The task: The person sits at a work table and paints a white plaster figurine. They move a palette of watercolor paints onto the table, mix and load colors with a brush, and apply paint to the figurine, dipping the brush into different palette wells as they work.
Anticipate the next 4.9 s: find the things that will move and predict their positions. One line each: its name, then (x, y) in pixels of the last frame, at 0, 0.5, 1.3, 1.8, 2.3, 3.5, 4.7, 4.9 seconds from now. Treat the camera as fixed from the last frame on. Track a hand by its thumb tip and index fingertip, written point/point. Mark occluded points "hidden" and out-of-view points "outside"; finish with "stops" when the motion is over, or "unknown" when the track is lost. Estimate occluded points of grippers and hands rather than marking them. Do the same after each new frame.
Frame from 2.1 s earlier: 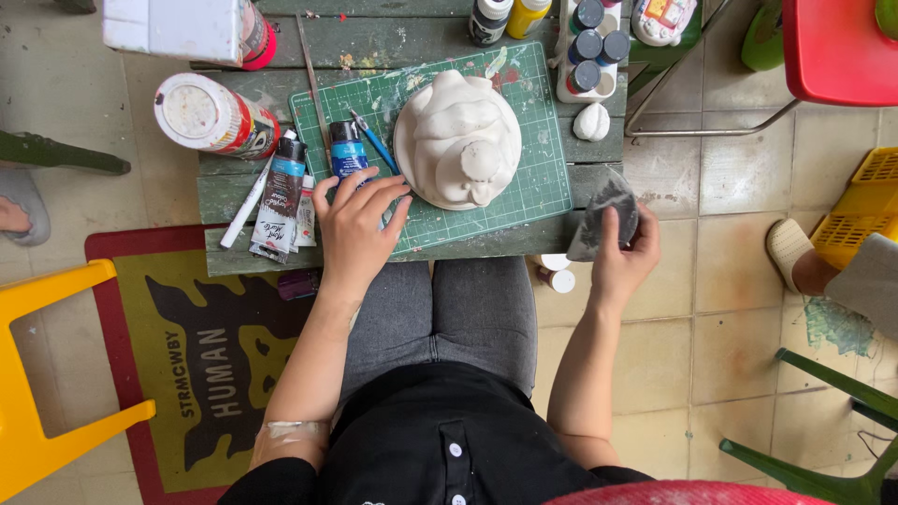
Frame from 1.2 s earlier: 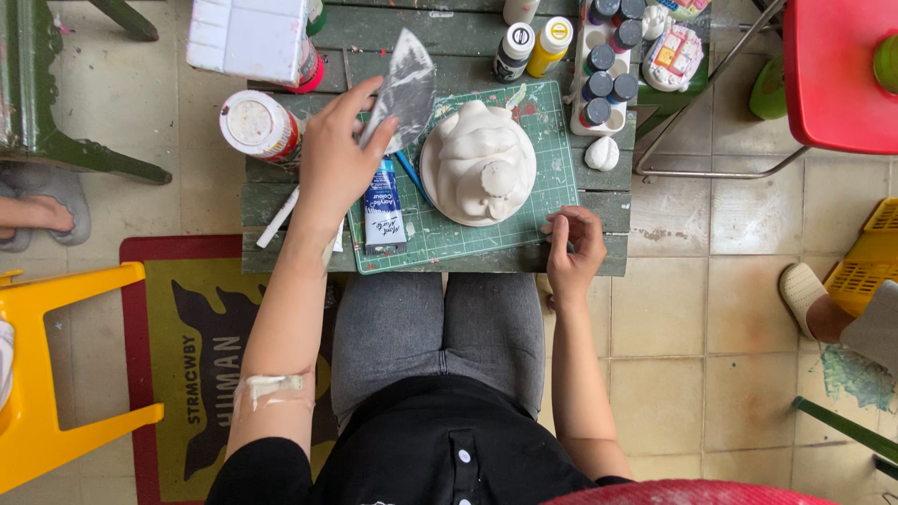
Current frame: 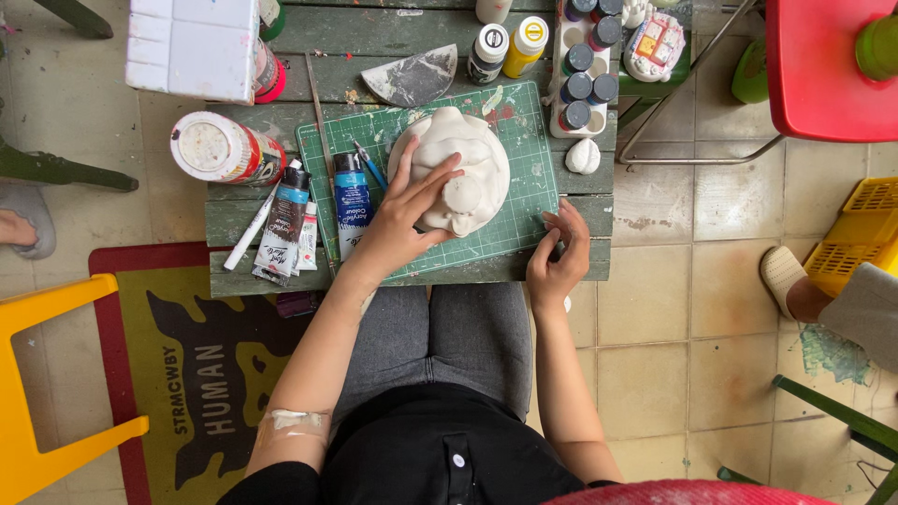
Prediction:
white plaster figurine: (453, 171) (453, 171) (453, 171) (449, 167) (497, 184) (519, 183) stops
blue acrylic paint tube: (351, 203) (351, 203) (351, 203) (366, 201) (345, 171) (312, 102) stops
white folding paint palette: (192, 42) (192, 42) (192, 42) (192, 42) (192, 42) (213, 14) (404, 251) (409, 253)
blue-handled craft tool: (370, 166) (370, 166) (370, 166) (370, 166) (370, 166) (366, 138) (369, 119) (369, 119)
thin wooden paintbrush: (319, 119) (319, 119) (319, 119) (319, 119) (314, 101) (307, 82) stops
left hand: (459, 237)/(465, 175) (410, 244)/(432, 212) (309, 161)/(265, 120) (410, 259)/(382, 206) (386, 230)/(368, 193) (287, 37)/outside (399, 314)/(362, 264) (408, 324)/(386, 265)
right hand: (558, 223)/(564, 203) (536, 253)/(547, 222) (532, 236)/(567, 193) (447, 210)/(480, 152) (521, 213)/(544, 188) (383, 157)/(367, 131) (428, 241)/(433, 193) (430, 266)/(401, 207)

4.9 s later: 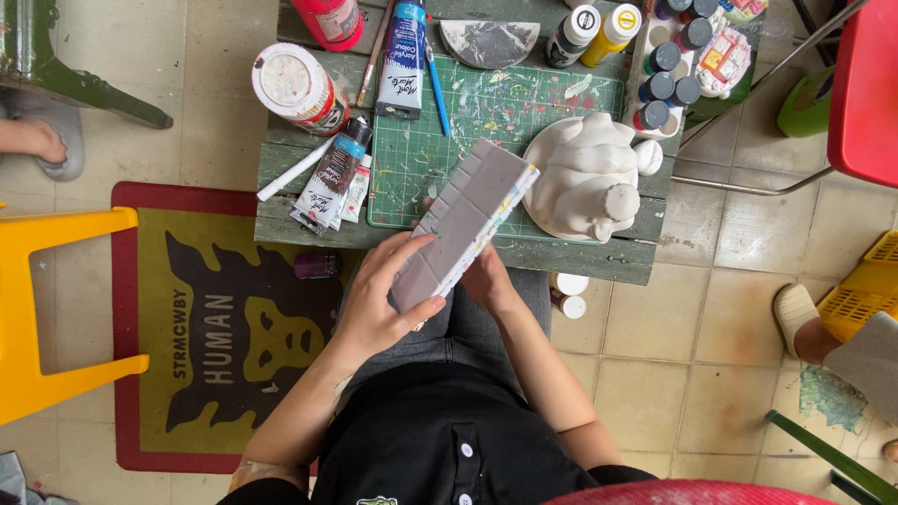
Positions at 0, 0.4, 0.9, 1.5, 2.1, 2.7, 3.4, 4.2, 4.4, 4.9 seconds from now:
blue acrylic paint tube: (403, 59) (403, 59) (403, 59) (403, 59) (403, 59) (403, 59) (403, 59) (403, 59) (403, 59) (421, 18)
blue-handled craft tool: (436, 91) (436, 91) (436, 91) (436, 91) (436, 91) (436, 91) (436, 91) (436, 91) (446, 92) (432, 44)
bunch of brown and white paint tubes with a white pen: (331, 175) (331, 175) (331, 175) (340, 162) (339, 157) (370, 143) (373, 149) (379, 22) stops
left hand: (438, 303)/(425, 240) (442, 290)/(433, 230) (487, 199)/(483, 188) (355, 183)/(333, 184) (360, 173)/(336, 125) (351, 174)/(344, 129) (355, 190)/(350, 141) (456, 110)/(422, 96) (443, 121)/(419, 116) (416, 59)/(397, 55)
right hand: (473, 247)/(447, 185) (466, 243)/(433, 199) (448, 232)/(445, 180) (481, 230)/(437, 194) (490, 223)/(443, 193) (488, 226)/(441, 197) (483, 227)/(432, 195) (478, 237)/(432, 200) stops

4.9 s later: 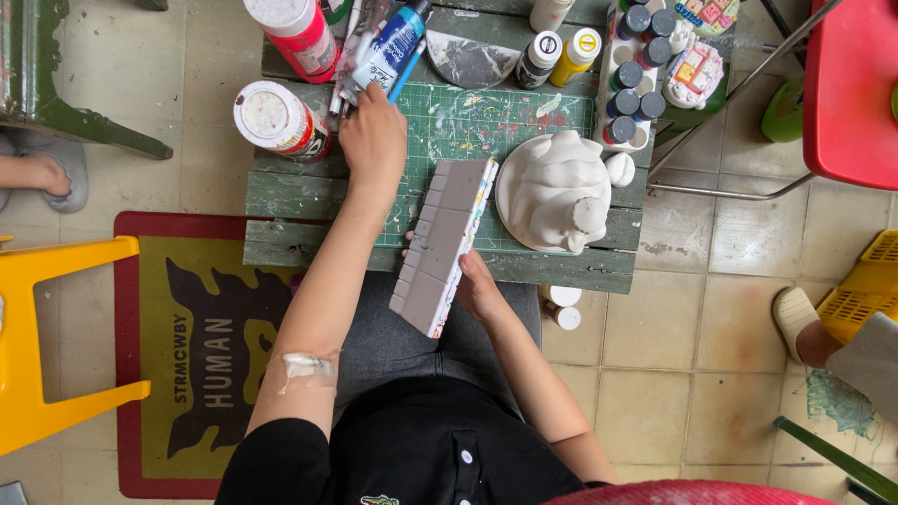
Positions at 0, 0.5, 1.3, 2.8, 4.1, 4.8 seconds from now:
blue acrylic paint tube: (389, 50) (385, 80) stops
white folding paint palette: (443, 245) (421, 223) (415, 212) (391, 210) (397, 203) (397, 203)
blue-handled craft tool: (407, 72) (387, 196) (325, 182) (432, 280) (394, 239) (438, 233)
left hand: (397, 84)/(378, 82) (430, 273)/(403, 213) (366, 224)/(358, 198) (454, 305)/(420, 263) (376, 251)/(370, 253) (351, 201)/(342, 179)
right hand: (461, 251)/(425, 216) (421, 229)/(416, 189) (484, 226)/(465, 236) (473, 286)/(471, 242) (544, 273)/(541, 259) (456, 239)/(460, 229)

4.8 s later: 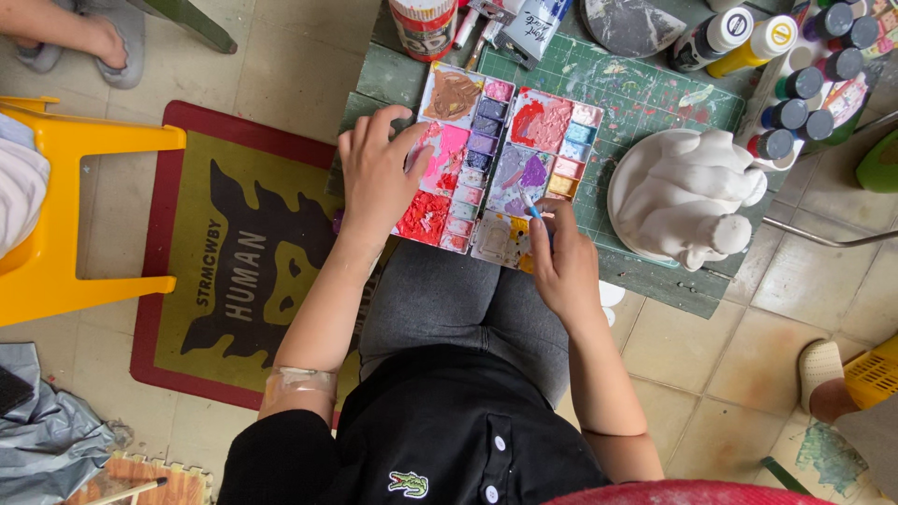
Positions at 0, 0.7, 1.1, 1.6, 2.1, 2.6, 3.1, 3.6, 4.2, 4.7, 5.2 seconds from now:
blue-handled craft tool: (535, 213) (577, 224) (574, 213) (568, 213) (563, 214) (558, 212) (557, 211) (415, 116) (432, 138) (422, 153) (410, 173)
left hand: (429, 152)/(426, 126) (433, 136)/(425, 135) (428, 132)/(422, 128) (429, 138)/(421, 127) (425, 127)/(414, 126) (404, 106)/(402, 108) (412, 110)/(404, 103) (410, 152)/(397, 139) (416, 153)/(402, 145) (416, 152)/(398, 142) (416, 150)/(396, 140)
right hand: (535, 221)/(540, 210) (576, 228)/(570, 224) (572, 220)/(562, 218) (565, 222)/(557, 218) (560, 223)/(551, 220) (556, 221)/(549, 218) (551, 218)/(551, 216) (418, 142)/(435, 124) (443, 164)/(448, 152) (433, 176)/(427, 149) (428, 172)/(419, 161)

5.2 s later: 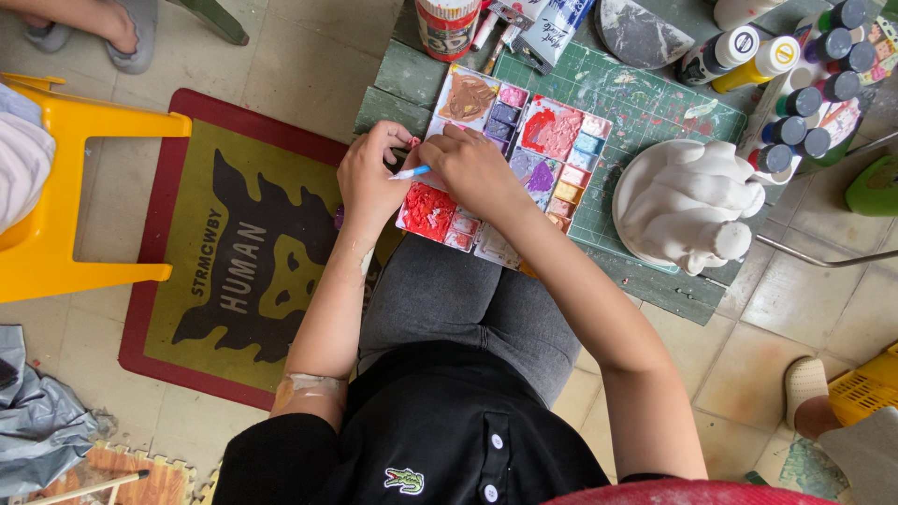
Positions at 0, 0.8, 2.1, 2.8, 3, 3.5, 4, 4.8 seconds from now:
blue-handled craft tool: (417, 171) (461, 115) (481, 112) (467, 118) (472, 119) (469, 117) (466, 119) (493, 127)
left hand: (424, 150)/(405, 138) (413, 140)/(403, 133) (424, 141)/(423, 127) (384, 85)/(365, 56) (390, 79)/(381, 67) (423, 112)/(417, 104) (434, 123)/(431, 117) (436, 127)/(436, 107)
right hand: (435, 172)/(427, 160) (447, 148)/(462, 130) (479, 125)/(480, 101) (467, 123)/(470, 109) (470, 127)/(468, 109) (475, 124)/(474, 110) (473, 118)/(470, 105) (507, 130)/(498, 123)

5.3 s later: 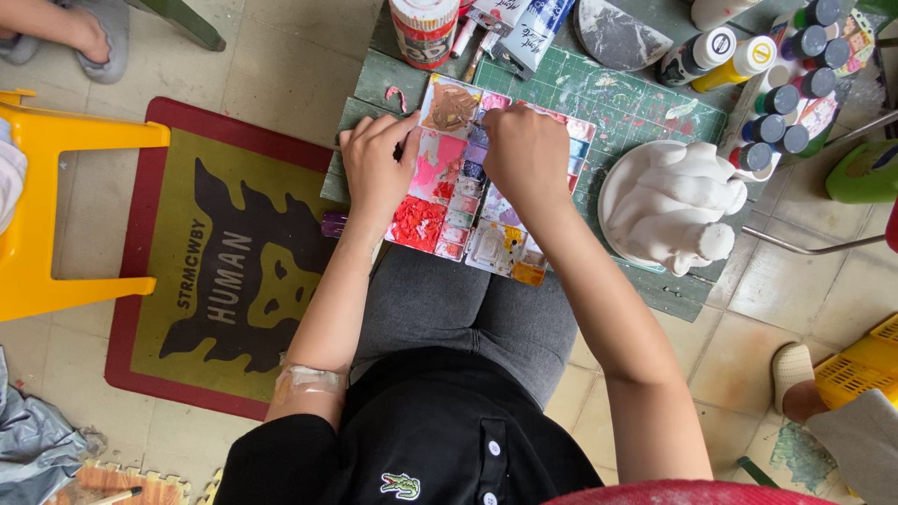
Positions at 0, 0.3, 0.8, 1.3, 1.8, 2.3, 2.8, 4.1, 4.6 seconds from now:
blue-handled craft tool: (480, 128) (474, 116) (465, 105) (535, 132) (559, 172) (564, 175) (560, 176) (474, 101) (480, 108)
left hand: (421, 126)/(421, 109) (423, 124)/(423, 106) (423, 120)/(424, 100) (433, 113)/(441, 84) (447, 94)/(456, 88) (440, 102)/(445, 93) (444, 116)/(453, 96) (453, 111)/(459, 97) (453, 115)/(455, 104)
right hand: (501, 136)/(492, 132) (501, 132)/(490, 125) (477, 105)/(471, 98) (519, 131)/(519, 116) (550, 168)/(552, 152) (557, 170)/(562, 159) (552, 169)/(558, 159) (480, 102)/(482, 106) (493, 114)/(493, 116)

